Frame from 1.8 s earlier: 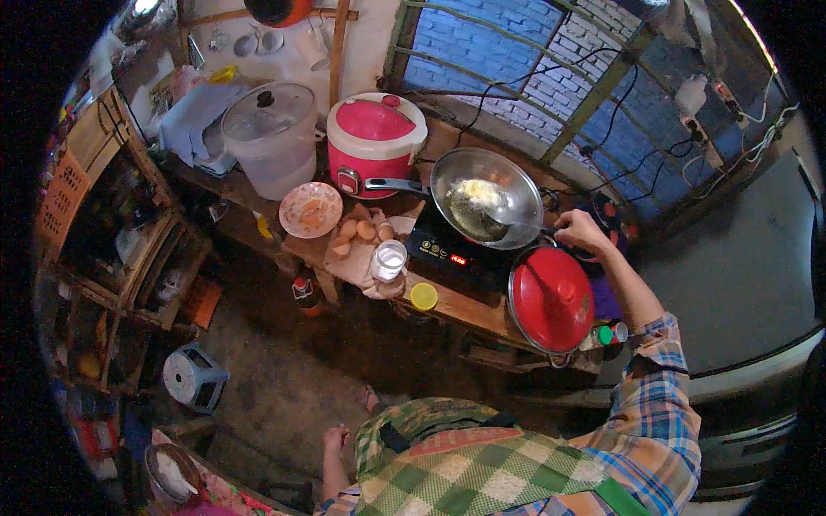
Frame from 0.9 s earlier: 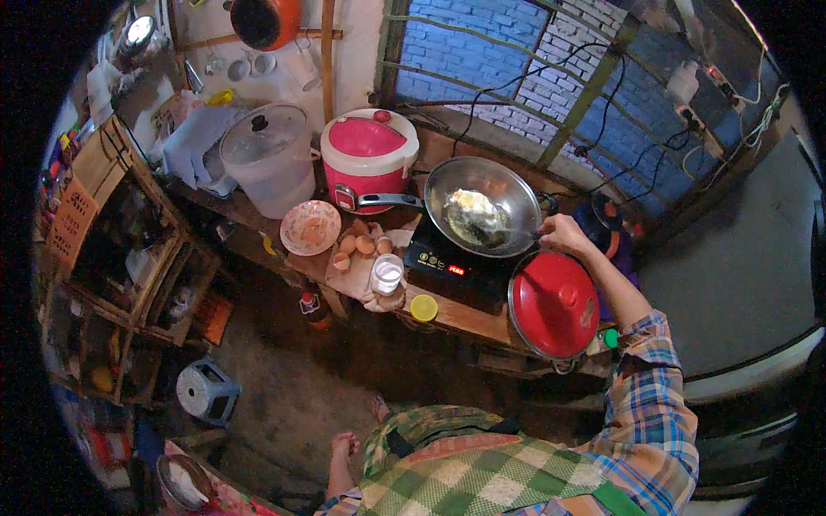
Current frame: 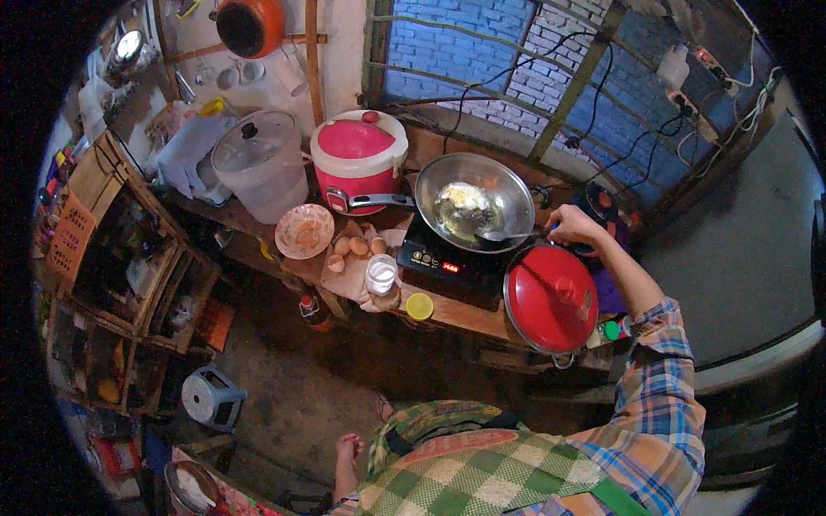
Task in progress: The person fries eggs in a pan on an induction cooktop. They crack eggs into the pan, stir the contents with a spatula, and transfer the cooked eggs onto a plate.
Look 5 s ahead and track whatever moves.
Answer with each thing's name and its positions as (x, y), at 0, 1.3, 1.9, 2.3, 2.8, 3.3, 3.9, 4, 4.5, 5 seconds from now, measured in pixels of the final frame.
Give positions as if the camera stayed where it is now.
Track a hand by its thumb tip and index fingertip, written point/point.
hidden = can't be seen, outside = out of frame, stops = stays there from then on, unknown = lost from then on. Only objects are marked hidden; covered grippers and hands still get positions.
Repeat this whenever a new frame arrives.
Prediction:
metal spatula with black handle: (519, 236) (528, 219) (525, 234) (504, 221) (502, 213) (535, 221) (487, 186) (482, 190) (537, 218) (501, 237)
left hand: (353, 436)/(352, 432) (354, 441)/(355, 439) (346, 436)/(350, 442) (354, 441)/(356, 442) (359, 447)/(359, 444) (357, 440)/(355, 437) (360, 449)/(359, 446) (363, 449)/(364, 447) (362, 443)/(362, 438) (356, 442)/(357, 439)
right hand: (553, 239)/(551, 230) (559, 229)/(559, 217) (559, 244)/(556, 231) (531, 236)/(530, 224) (532, 229)/(528, 217) (571, 229)/(565, 216) (524, 200)/(513, 193) (523, 202)/(512, 195) (578, 226)/(574, 212) (532, 253)/(531, 241)

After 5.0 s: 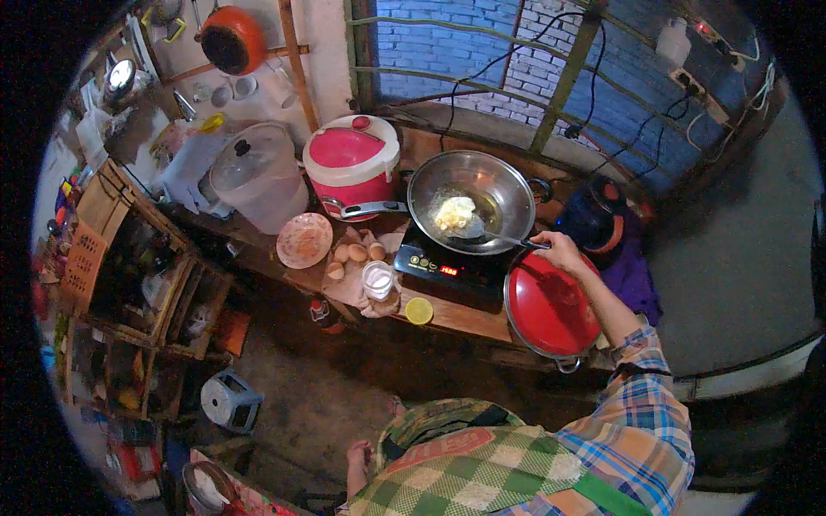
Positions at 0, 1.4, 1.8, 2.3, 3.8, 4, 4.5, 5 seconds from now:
metal spatula with black handle: (501, 237) (464, 227) (467, 242) (475, 240) hidden hidden (462, 237) (469, 238)
fried egg: (454, 214) (432, 201) (438, 208) (446, 210) (422, 221) (429, 223) (427, 208) (436, 208)
left hand: (364, 443)/(366, 440) (361, 443)/(359, 437) (359, 438)/(358, 434) (361, 439)/(362, 437) (389, 457)/(392, 455) (384, 453)/(389, 452) (378, 467)/(382, 464) (373, 463)/(374, 461)
right hand: (534, 253)/(533, 240) (497, 269)/(495, 255) (491, 274)/(496, 260) (503, 285)/(503, 269) (474, 273)/(473, 257) (484, 275)/(483, 259) (494, 277)/(490, 260) (498, 280)/(496, 264)

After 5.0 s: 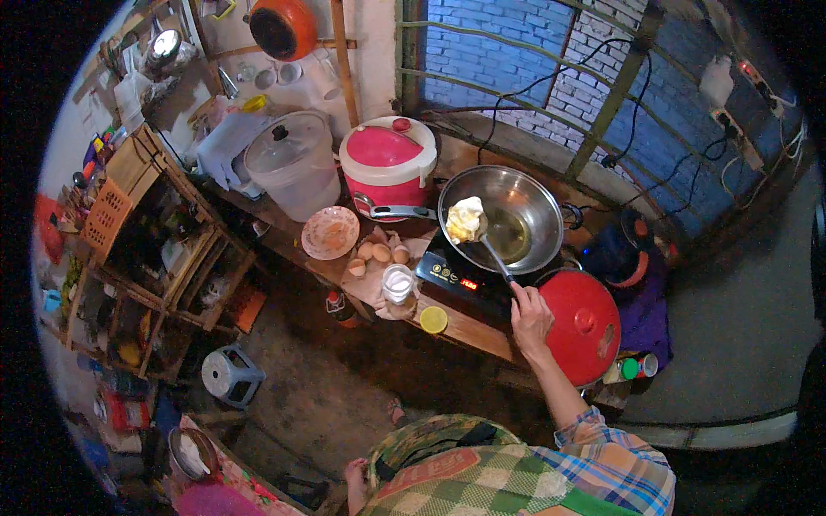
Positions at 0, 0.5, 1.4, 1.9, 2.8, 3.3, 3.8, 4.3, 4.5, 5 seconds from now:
metal spatula with black handle: (493, 254) (491, 251) (426, 222) (290, 215) (267, 202) (264, 195) (303, 225) (301, 239) (304, 239) (321, 250)
fried egg: (465, 219) (464, 224) (455, 207) (335, 240) (326, 238) (323, 247) stops
left hand: (360, 460)/(361, 458) (343, 428)/(343, 426) (323, 266)/(322, 259) (293, 309)/(300, 307) (298, 354)/(304, 351) (300, 356)/(306, 353) (311, 349)/(316, 346) (309, 361)/(315, 358) (308, 360)/(314, 357) (312, 296)/(312, 290)
right hand: (516, 300)/(516, 284) (517, 303)/(518, 285) (496, 306)/(506, 287) (386, 262)/(377, 248) (354, 230)/(350, 221) (356, 216)/(345, 206) (393, 283)/(398, 268) (354, 308)/(360, 295) (348, 308)/(356, 291) (426, 335)/(431, 339)

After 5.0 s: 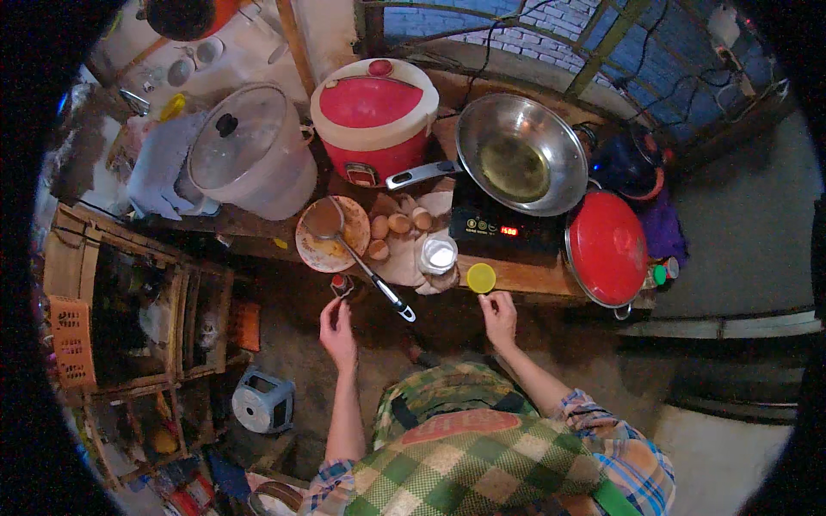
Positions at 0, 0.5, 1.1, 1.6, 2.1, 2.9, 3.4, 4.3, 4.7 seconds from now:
metal spatula with black handle: (361, 263) (361, 263) (361, 263) (350, 266) (351, 263) (539, 191) (534, 196) (423, 220) (370, 231)
brown egg in shell: (399, 223) (395, 217) (365, 259) (316, 352) (316, 367) (351, 346) (353, 341) (351, 347) (336, 363)
left hand: (344, 307)/(339, 299) (402, 231)/(403, 217) (360, 248)/(366, 245) (300, 341)/(313, 332) (300, 355)/(312, 345) (333, 332)/(346, 323) (335, 326)/(349, 318) (333, 333)/(347, 325) (319, 353)/(332, 343)
right hand: (482, 299)/(487, 301) (501, 323)/(500, 313) (477, 316)/(477, 306) (410, 295)/(413, 284) (400, 294)/(401, 286) (553, 234)/(559, 217) (546, 241)/(552, 221) (483, 263)/(481, 238) (426, 248)/(415, 228)

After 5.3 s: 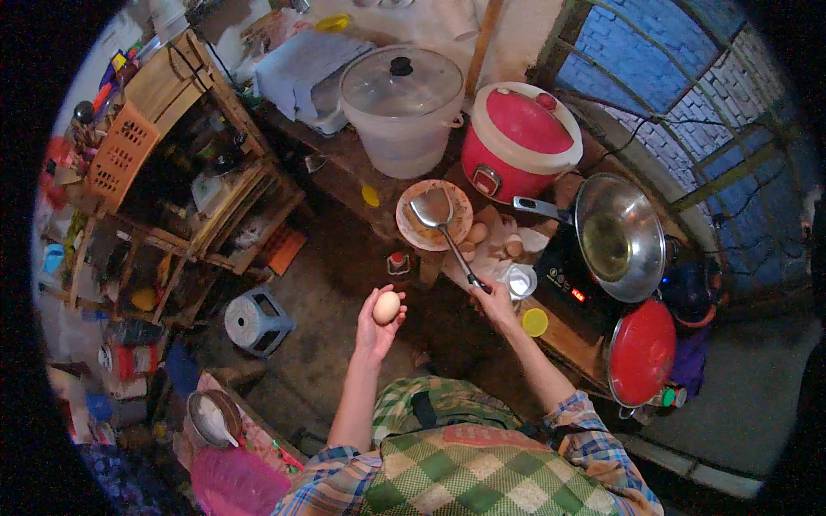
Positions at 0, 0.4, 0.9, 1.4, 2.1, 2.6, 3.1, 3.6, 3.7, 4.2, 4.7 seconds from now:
metal spatula with black handle: (453, 246) (447, 246) (464, 241) (463, 246) (459, 250) (464, 244) (463, 244) (475, 245) (467, 246) (456, 252) (464, 246)
brown egg in shell: (386, 307) (392, 296) (399, 270) (409, 234) (412, 225) (414, 222) (417, 218) (405, 218) (397, 217) (407, 220) (469, 229)
left hand: (374, 289)/(391, 287) (380, 276)/(400, 276) (392, 266)/(400, 252) (402, 231)/(404, 222) (414, 223)/(418, 219) (418, 220)/(421, 216) (420, 221)/(420, 210) (402, 222)/(403, 211) (394, 222)/(394, 210) (403, 225)/(402, 210) (465, 235)/(464, 219)
right hand: (472, 286)/(471, 279) (456, 283)/(457, 277) (466, 288)/(470, 289) (478, 292)/(488, 293) (487, 296)/(494, 277) (491, 292)/(497, 272) (491, 292)/(498, 273) (479, 289)/(474, 282) (475, 287)/(465, 283) (468, 279)/(444, 281) (513, 284)/(513, 276)

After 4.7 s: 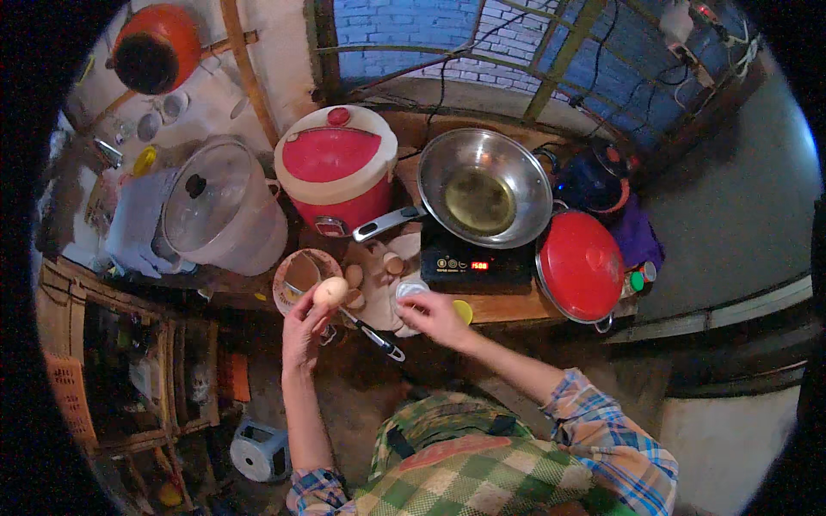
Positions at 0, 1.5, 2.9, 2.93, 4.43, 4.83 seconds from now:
brown egg in shell: (330, 292) (473, 175) (476, 179) (476, 179) (493, 152) (498, 149)
left hand: (328, 302)/(323, 283) (470, 181)/(464, 172) (473, 182)/(467, 175) (472, 183)/(467, 175) (485, 167)/(479, 143) (489, 164)/(484, 141)
right hand: (403, 309)/(401, 300) (479, 174)/(480, 173) (480, 178)/(482, 175) (480, 179)/(482, 174) (501, 157)/(501, 147) (506, 158)/(506, 146)

